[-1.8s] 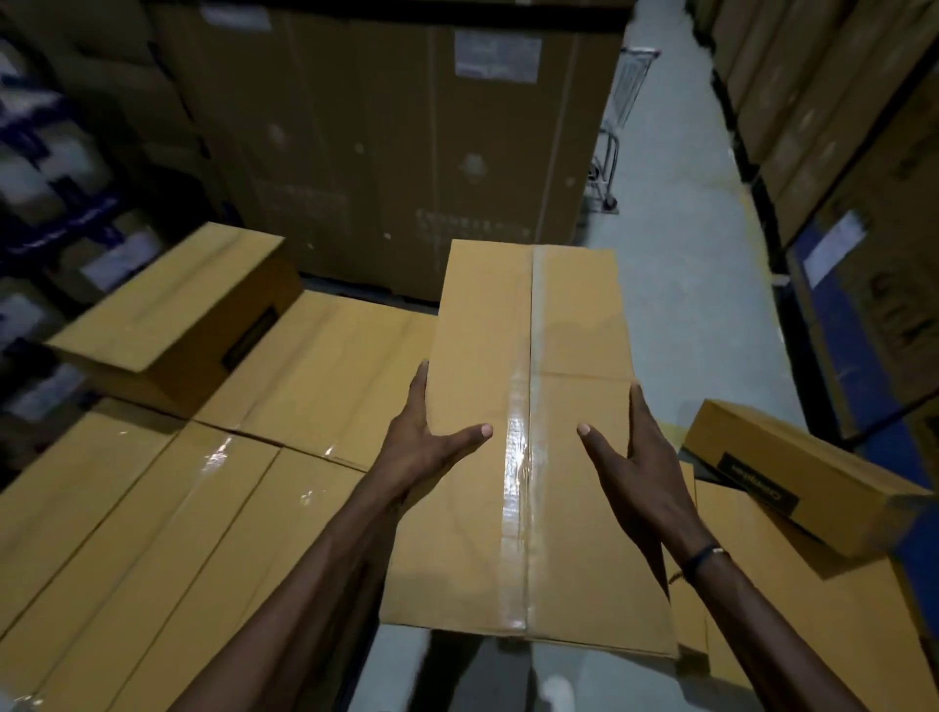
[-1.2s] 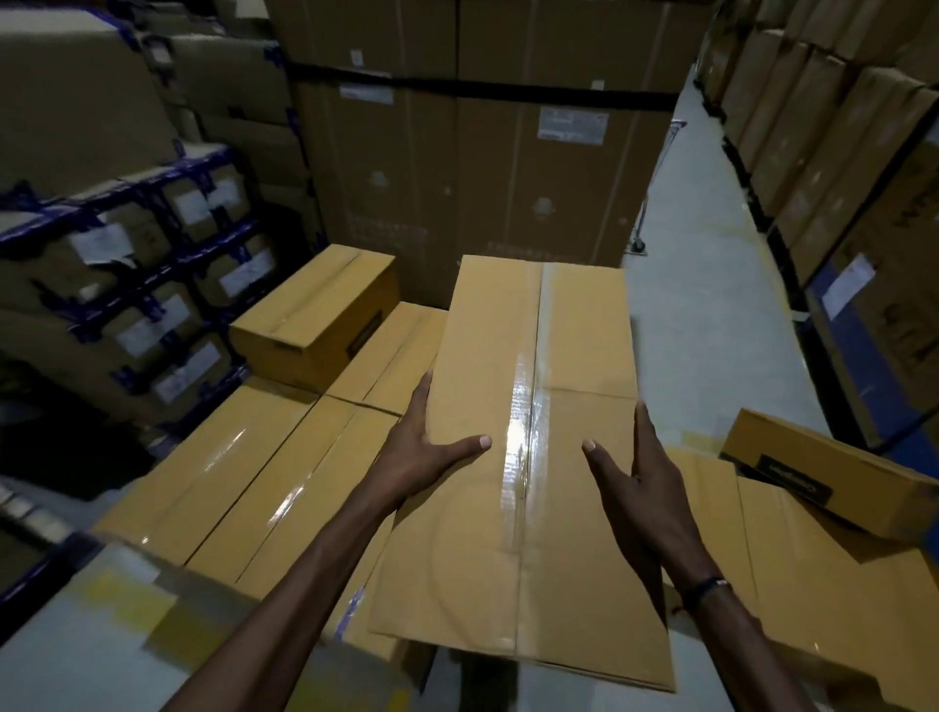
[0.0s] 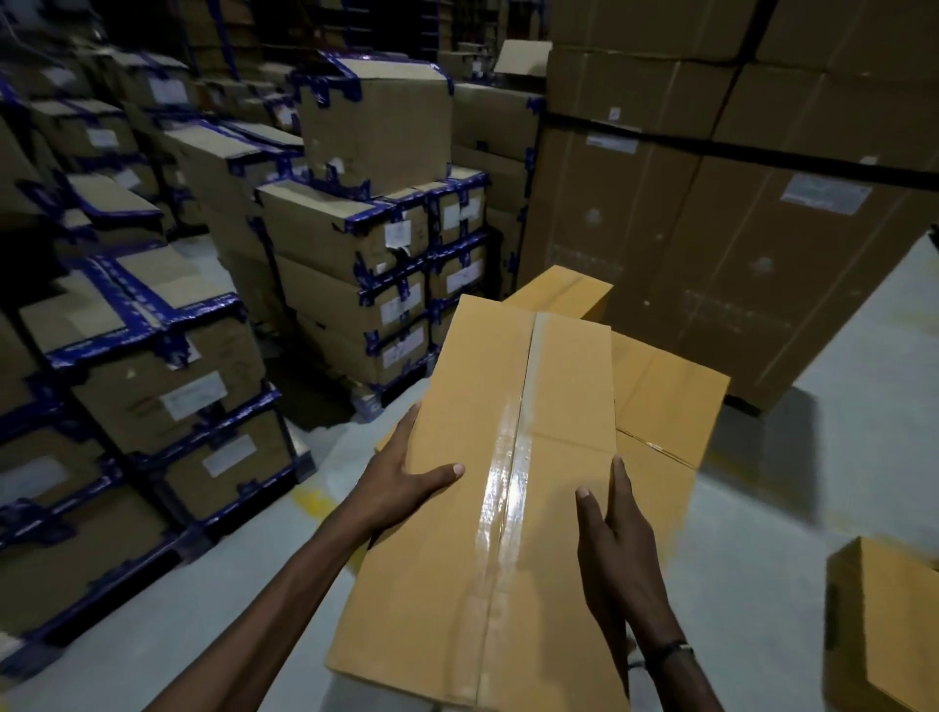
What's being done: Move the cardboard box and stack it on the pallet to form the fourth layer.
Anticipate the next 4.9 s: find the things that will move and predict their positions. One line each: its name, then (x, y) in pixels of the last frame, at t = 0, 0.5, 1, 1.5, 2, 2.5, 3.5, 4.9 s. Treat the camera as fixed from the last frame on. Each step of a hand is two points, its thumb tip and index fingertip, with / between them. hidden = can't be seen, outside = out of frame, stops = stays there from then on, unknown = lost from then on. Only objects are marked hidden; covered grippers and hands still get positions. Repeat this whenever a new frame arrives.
tan cardboard box with clear tape: (506, 492) (425, 434) (424, 373) (435, 372) (442, 372) (454, 383) stops
left hand: (463, 463)/(419, 400) (378, 394)/(358, 353) (393, 330)/(383, 307) (401, 331)/(404, 314) (407, 336)/(415, 321) (422, 350)/(426, 336) (431, 358)/(435, 344) (415, 374)/(422, 355)
right hand: (586, 487)/(622, 452) (474, 416)/(512, 395) (457, 353)/(490, 343) (454, 358)/(487, 358) (455, 365)/(485, 367) (471, 380)/(496, 380) (480, 391)/(505, 390) (466, 404)/(490, 398)

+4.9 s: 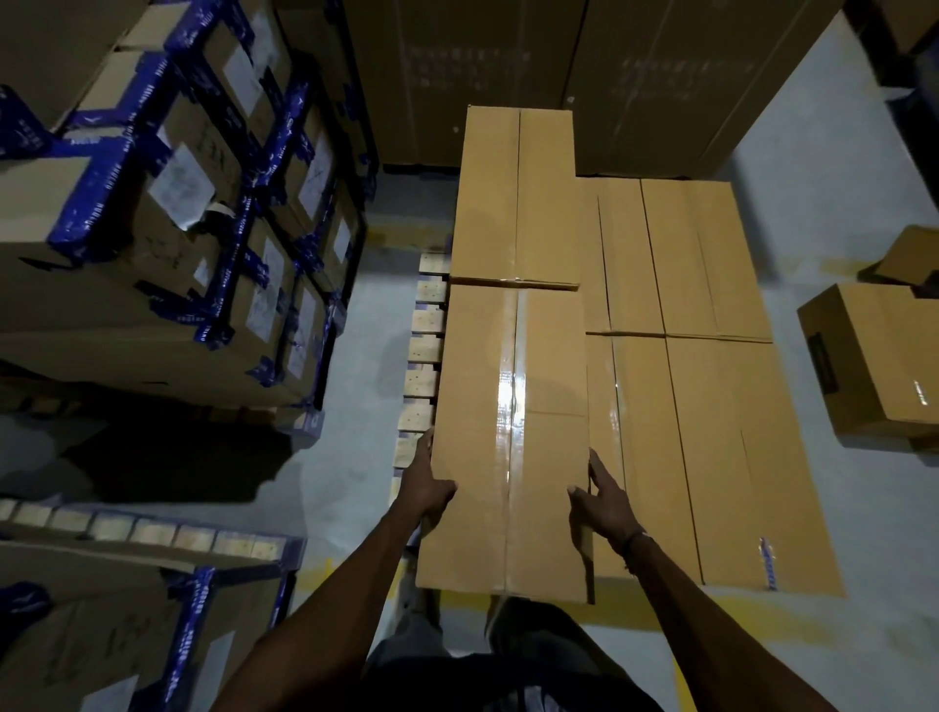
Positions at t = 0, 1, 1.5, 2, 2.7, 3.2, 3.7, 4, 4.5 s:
tan cardboard box with clear tape: (509, 433) (511, 425) (512, 424) (510, 408) (510, 408) (510, 408) (510, 408) (510, 408) hidden
left hand: (462, 487)/(434, 432) (461, 482)/(434, 427) (462, 481)/(433, 426) (463, 496)/(432, 444) (504, 572)/(486, 520) (775, 679)/(776, 633) outside outside outside
right hand: (572, 488)/(588, 448) (574, 480)/(591, 442) (568, 486)/(590, 443) (582, 503)/(601, 461) (648, 628)/(670, 590) outside outside outside outside

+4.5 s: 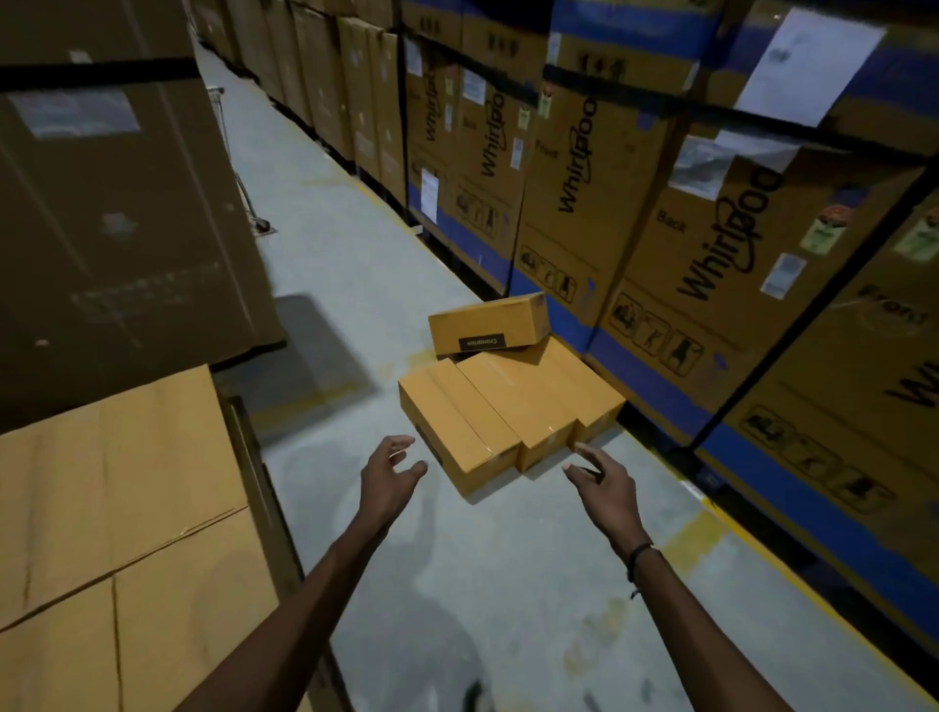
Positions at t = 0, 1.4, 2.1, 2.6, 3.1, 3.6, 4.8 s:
tan cardboard box with clear tape: (458, 426) (458, 426) (456, 423) (455, 429) (445, 402) (427, 320) (381, 405)
left hand: (424, 465)/(415, 445) (443, 411)/(432, 404) (445, 417)/(426, 411) (443, 419)/(422, 419) (429, 385)/(409, 383) (403, 287)/(377, 290) (315, 382)/(239, 392)
right hand: (565, 468)/(570, 446) (484, 392)/(486, 384) (478, 406)/(484, 402) (471, 406)/(479, 402) (464, 372)/(468, 364) (447, 264)/(447, 260) (423, 320)/(426, 300)

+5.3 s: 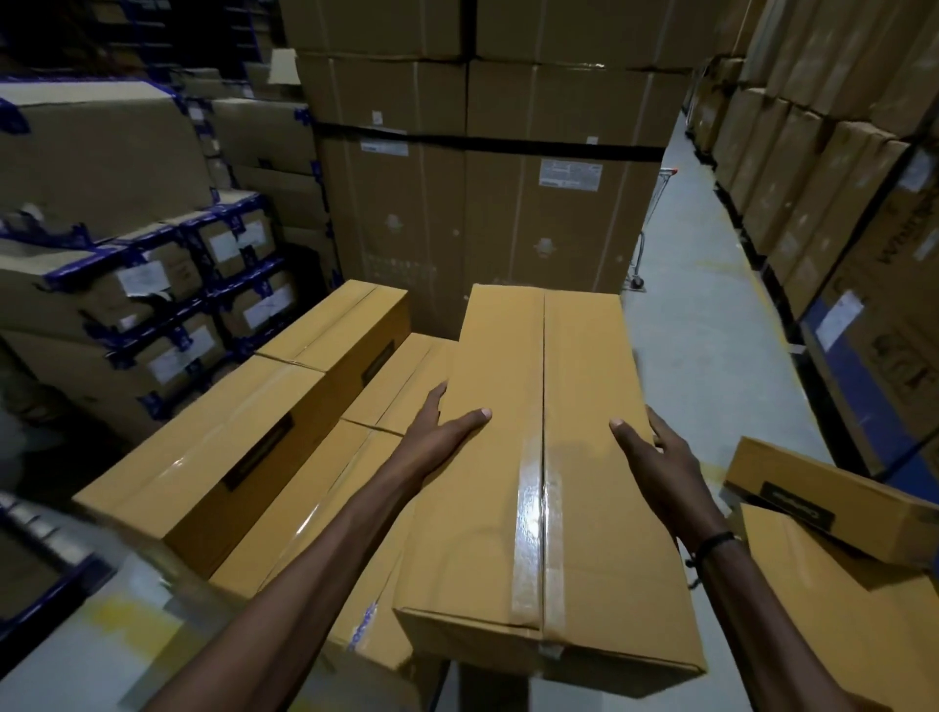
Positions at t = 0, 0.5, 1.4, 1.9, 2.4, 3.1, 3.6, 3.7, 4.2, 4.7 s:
tan cardboard box with clear tape: (544, 470) (411, 412) (373, 330) (389, 326) (399, 345) (397, 351) (396, 353) (396, 353) (389, 342) (387, 337)
left hand: (491, 407)/(447, 380) (362, 361)/(343, 351) (340, 299)/(330, 303) (358, 304)/(352, 308) (365, 327)/(367, 323) (366, 336)/(366, 331) (367, 340)/(367, 330) (366, 340)/(367, 331) (356, 351)/(361, 341) (340, 381)/(350, 351)
right hand: (623, 417)/(634, 396) (461, 373)/(476, 360) (403, 297)/(434, 305) (419, 309)/(446, 313) (424, 327)/(445, 329) (422, 338)/(443, 340) (422, 339)/(444, 342) (420, 339)/(443, 341) (378, 376)/(416, 357) (389, 400)/(411, 356)

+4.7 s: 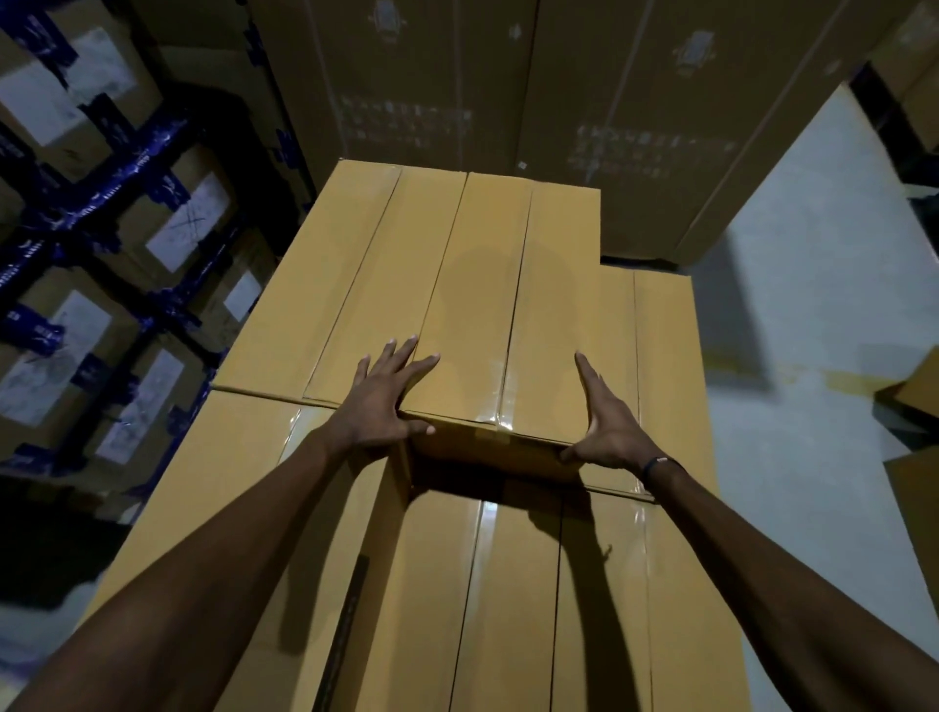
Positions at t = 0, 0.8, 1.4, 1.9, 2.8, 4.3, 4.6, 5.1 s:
tan cardboard box with clear tape: (515, 311) (517, 313) (517, 309) (516, 308) (494, 300) (494, 300) (494, 300) hidden
left hand: (435, 429)/(434, 351) (411, 429)/(435, 355) (417, 433)/(434, 357) (421, 432)/(435, 357) (539, 504)/(497, 448) unknown
right hand: (558, 461)/(578, 352) (565, 464)/(581, 357) (568, 463)/(582, 358) (567, 463)/(582, 357) (752, 496)/(737, 418) unknown

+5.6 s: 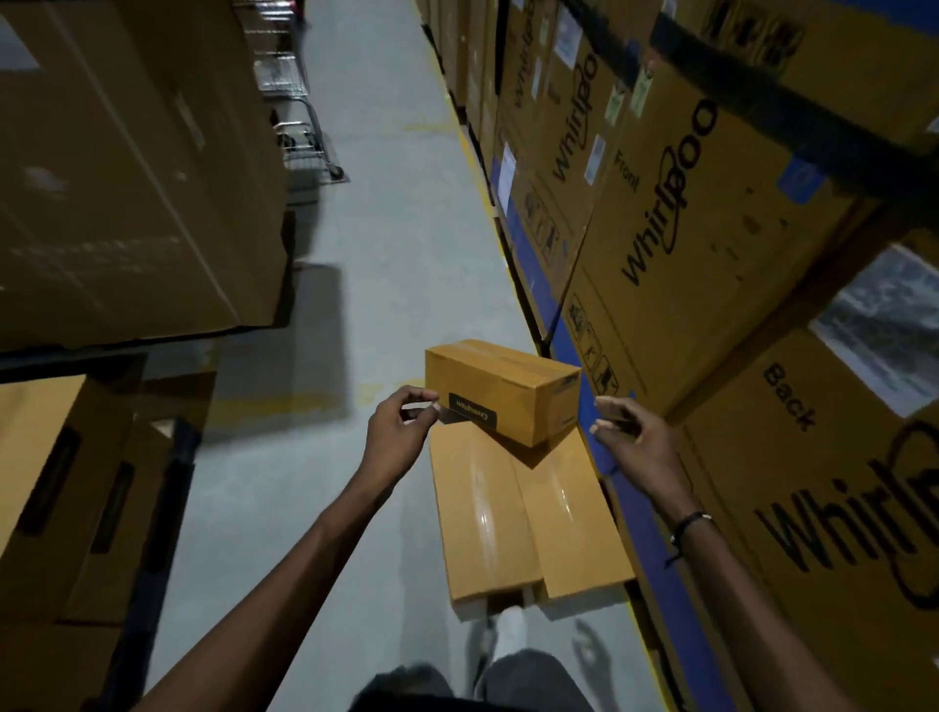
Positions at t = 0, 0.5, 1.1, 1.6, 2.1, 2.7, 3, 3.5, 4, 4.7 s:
tan Crompton cardboard box: (502, 391) (502, 391) (502, 391) (495, 424) (510, 433) (512, 425) (499, 399) (449, 409) (364, 490) outside
left hand: (434, 403)/(437, 398) (470, 319)/(471, 319) (489, 334)/(486, 334) (504, 356)/(479, 353) (504, 367)/(477, 360) (492, 374)/(464, 361) (481, 368)/(445, 350) (408, 416)/(342, 387) outside/(44, 663) unknown
right hand: (595, 429)/(596, 401) (583, 330)/(582, 315) (541, 337)/(541, 326) (536, 355)/(538, 345) (531, 359)/(544, 360) (536, 365)/(546, 372) (531, 348)/(540, 344) (499, 369)/(512, 352) (356, 644)/(396, 593) unknown

